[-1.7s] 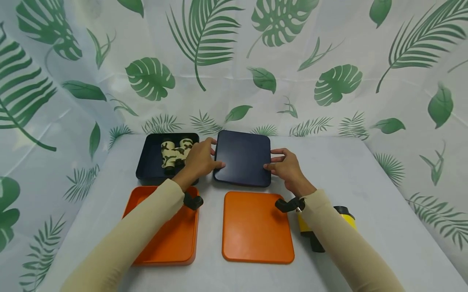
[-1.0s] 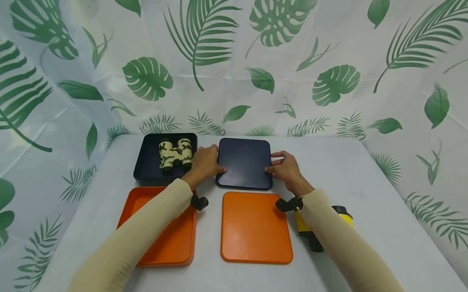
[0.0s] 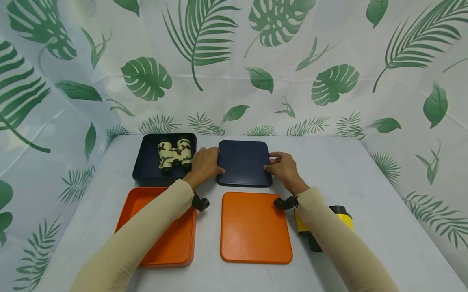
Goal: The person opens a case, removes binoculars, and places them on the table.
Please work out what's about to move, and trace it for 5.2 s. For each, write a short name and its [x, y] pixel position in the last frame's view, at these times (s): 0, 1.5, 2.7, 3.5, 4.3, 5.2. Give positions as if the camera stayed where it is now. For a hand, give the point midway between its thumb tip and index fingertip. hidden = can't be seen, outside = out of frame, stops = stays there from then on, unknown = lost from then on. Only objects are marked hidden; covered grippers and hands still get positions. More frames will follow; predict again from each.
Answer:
camouflage binoculars: [175, 156] [175, 156] [176, 155] [176, 156] [171, 153] [181, 147]
left hand: [230, 161] [213, 145] [181, 153] [180, 155] [174, 155] [185, 150]
right hand: [274, 161] [243, 148] [188, 153] [188, 152] [188, 150] [194, 148]

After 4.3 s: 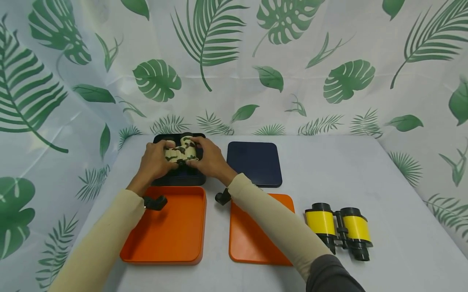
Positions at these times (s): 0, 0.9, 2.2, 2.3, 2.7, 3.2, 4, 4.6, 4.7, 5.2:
camouflage binoculars: [181, 153] [190, 147] [230, 148] [231, 148] [239, 149] [254, 151] [272, 157] [285, 157] [288, 158] [296, 160]
left hand: [184, 155] [194, 150] [234, 150] [235, 151] [243, 151] [258, 154] [276, 158] [290, 158] [292, 158] [299, 159]
right hand: [197, 150] [203, 148] [243, 150] [244, 150] [251, 151] [266, 153] [285, 158] [298, 159] [300, 160] [308, 161]

